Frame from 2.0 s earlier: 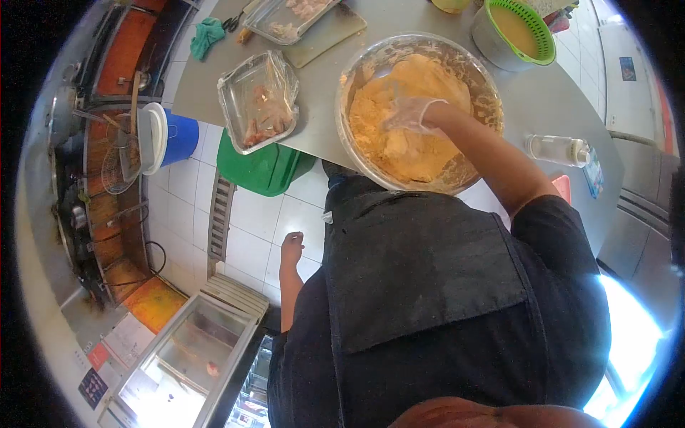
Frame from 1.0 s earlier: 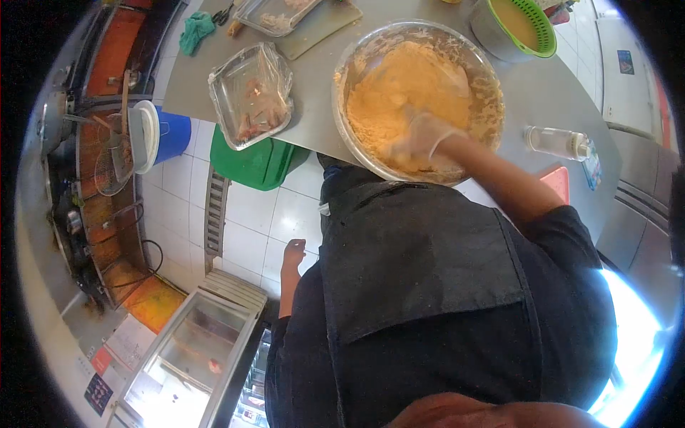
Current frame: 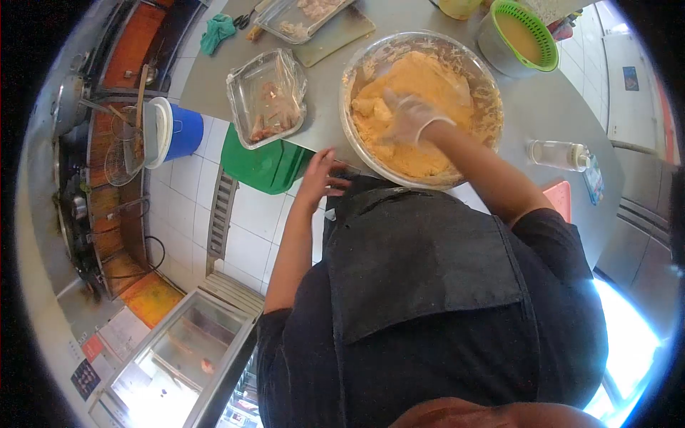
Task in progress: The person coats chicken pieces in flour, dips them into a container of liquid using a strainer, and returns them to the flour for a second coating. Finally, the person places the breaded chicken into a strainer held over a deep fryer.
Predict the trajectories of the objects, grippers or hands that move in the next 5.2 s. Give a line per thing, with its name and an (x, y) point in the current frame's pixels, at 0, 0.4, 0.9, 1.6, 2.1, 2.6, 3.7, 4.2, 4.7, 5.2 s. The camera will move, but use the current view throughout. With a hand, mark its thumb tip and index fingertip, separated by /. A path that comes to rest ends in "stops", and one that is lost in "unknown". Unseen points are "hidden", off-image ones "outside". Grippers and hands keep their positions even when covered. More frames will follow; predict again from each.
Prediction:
steel bowl of flour: (422, 110) (422, 116) (377, 136) (270, 181) (209, 199) (147, 213) (95, 195) (97, 193) (95, 192) (90, 195)
metal-handled mesh strainer: (132, 131) (132, 131) (132, 131) (132, 131) (132, 131) (132, 131) (132, 131) (114, 99) (150, 84) (185, 118)
left hand: (331, 152)/(337, 154) (383, 165)/(382, 162) (352, 204)/(355, 198) (296, 232)/(299, 221) (232, 232)/(235, 222) (170, 236)/(174, 227) (106, 216)/(111, 210) (108, 214)/(112, 208) (108, 215)/(110, 209) (101, 220)/(104, 214)
right hand: (388, 129)/(391, 97) (428, 166)/(436, 147) (400, 160)/(397, 131) (320, 175)/(318, 166) (232, 200)/(234, 193) (160, 200)/(163, 197) (100, 91)/(101, 89) (100, 55)/(102, 49) (155, 69)/(161, 64) (184, 157)/(194, 155)

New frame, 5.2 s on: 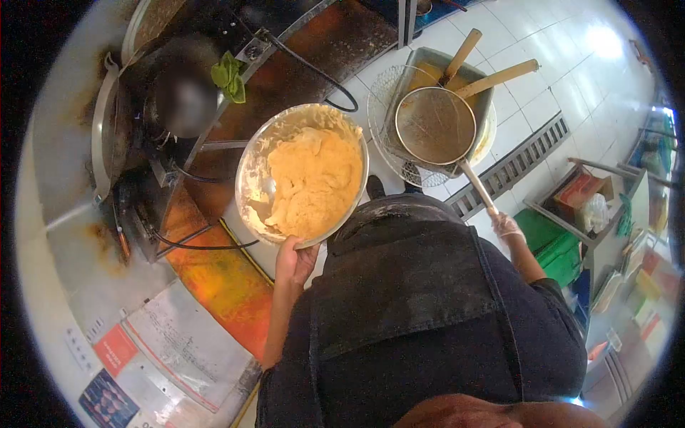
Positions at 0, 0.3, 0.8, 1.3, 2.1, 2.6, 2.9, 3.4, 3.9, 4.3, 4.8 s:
steel bowl of flour: (302, 177) (307, 188) (307, 195) (307, 192) (311, 217) (307, 220) (313, 205) (308, 198) (312, 215) (317, 213) (321, 203)
metal-handled mesh strainer: (436, 126) (450, 132) (455, 137) (468, 135) (424, 148) stops
floured chicken piece: hidden hidden hidden hidden hidden (333, 217) (383, 182) (409, 163) (409, 167) (409, 169) (409, 172)
floured chicken piece: hidden hidden hidden hidden hidden hidden hidden hidden hidden (370, 187) (439, 175)
left hand: (298, 235)/(304, 223) (296, 246)/(303, 235) (294, 248)/(301, 236) (294, 245)/(302, 234) (286, 266)/(296, 255) (282, 263)/(294, 256) (289, 254)/(299, 246) (294, 251)/(301, 242) (288, 260)/(297, 252) (292, 257)/(301, 251) (301, 253)/(308, 243)
right hand: (489, 217)/(495, 220) (494, 245)/(500, 246) (483, 262)/(492, 253) (475, 259)/(481, 254) (393, 220)/(396, 205) (336, 230)/(340, 221) (400, 184)/(401, 180) (413, 156)/(417, 152) (302, 212)/(312, 200) (376, 191)/(385, 179) (437, 174)/(445, 161)

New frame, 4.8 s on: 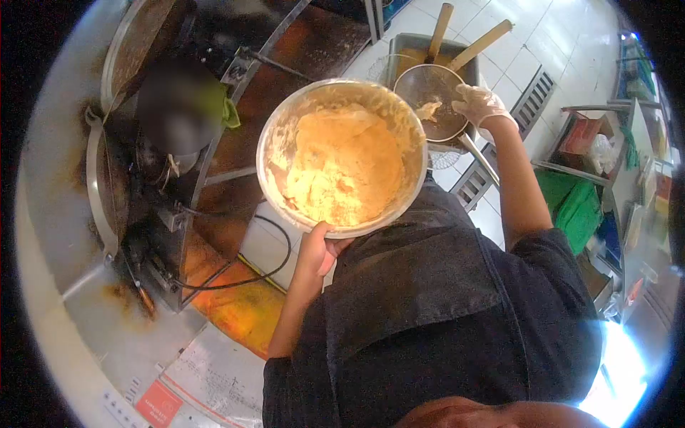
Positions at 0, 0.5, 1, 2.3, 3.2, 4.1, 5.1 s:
steel bowl of flour: (341, 158) (336, 174) (336, 174) (332, 175) (344, 162) (333, 176) (323, 175)
floured chicken piece: hidden (322, 156) (338, 143) hidden hidden hidden hidden
floured chicken piece: hidden hidden hidden (289, 165) (449, 120) hidden hidden
floured chicken piece: hidden hidden hidden hidden hidden (316, 181) (439, 120)
left hand: (330, 223)/(335, 213) (319, 233)/(327, 222) (317, 233)/(323, 221) (310, 230)/(318, 219) (327, 223)/(335, 211) (310, 231)/(320, 222) (316, 233)/(323, 223)
right hand: (456, 103)/(459, 91) (344, 167)/(344, 161) (354, 153)/(351, 144) (295, 171)/(298, 169) (452, 119)/(455, 120) (325, 194)/(320, 180) (443, 108)/(441, 100)

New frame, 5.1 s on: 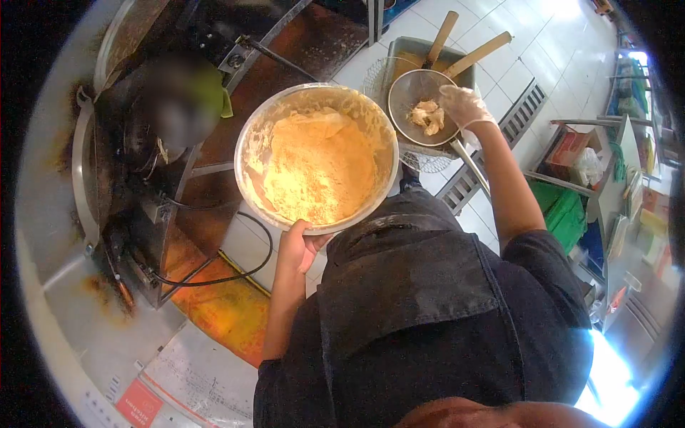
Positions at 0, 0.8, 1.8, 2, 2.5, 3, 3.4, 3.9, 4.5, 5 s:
steel bowl of flour: (317, 159) (310, 178) (316, 170) (318, 166) (318, 166) (316, 177) stops
floured chicken piece: hidden hidden (366, 146) (410, 119) (413, 120) hidden hidden hidden hidden hidden
floured chicken piece: hidden hidden hidden hidden hidden hidden hidden hidden (307, 171) (327, 152)
left hand: (306, 219)/(313, 210) (295, 235)/(303, 222) (300, 228)/(307, 216) (304, 227)/(311, 216) (304, 225)/(311, 215) (301, 234)/(308, 223) (298, 232)/(306, 221) stops
right hand: (441, 103)/(439, 96) (324, 201)/(323, 187) (369, 147)/(370, 137) (420, 122)/(413, 112) (411, 112)/(411, 101) (313, 238)/(309, 216) (316, 198)/(310, 181) (296, 206)/(291, 185) (311, 183)/(309, 170) (326, 165)/(332, 151)

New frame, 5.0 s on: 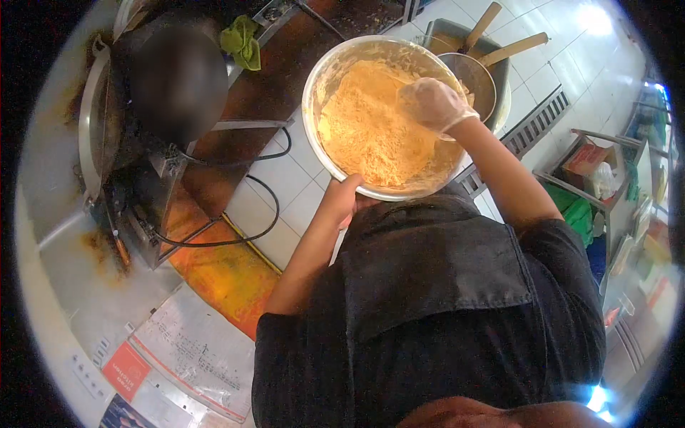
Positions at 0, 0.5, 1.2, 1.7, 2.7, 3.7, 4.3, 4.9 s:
steel bowl of flour: (385, 118) (389, 114) (390, 115) (387, 113) (383, 112) (385, 114) (389, 117) (450, 121)
floured chicken piece: (407, 96) (501, 90) hidden hidden hidden hidden hidden hidden
left hand: (361, 174)/(366, 165) (368, 174)/(371, 165) (367, 177)/(372, 170) (365, 171)/(374, 166) (366, 169)/(371, 162) (369, 174)/(373, 163) (369, 175)/(375, 169) (413, 181)/(416, 161)
right hand: (404, 108)/(410, 98) (503, 82)/(507, 82) (416, 146)/(401, 116) (395, 155)/(390, 143) (436, 96)/(436, 89) (373, 151)/(375, 136) (381, 169)/(370, 152) (436, 177)/(427, 165)

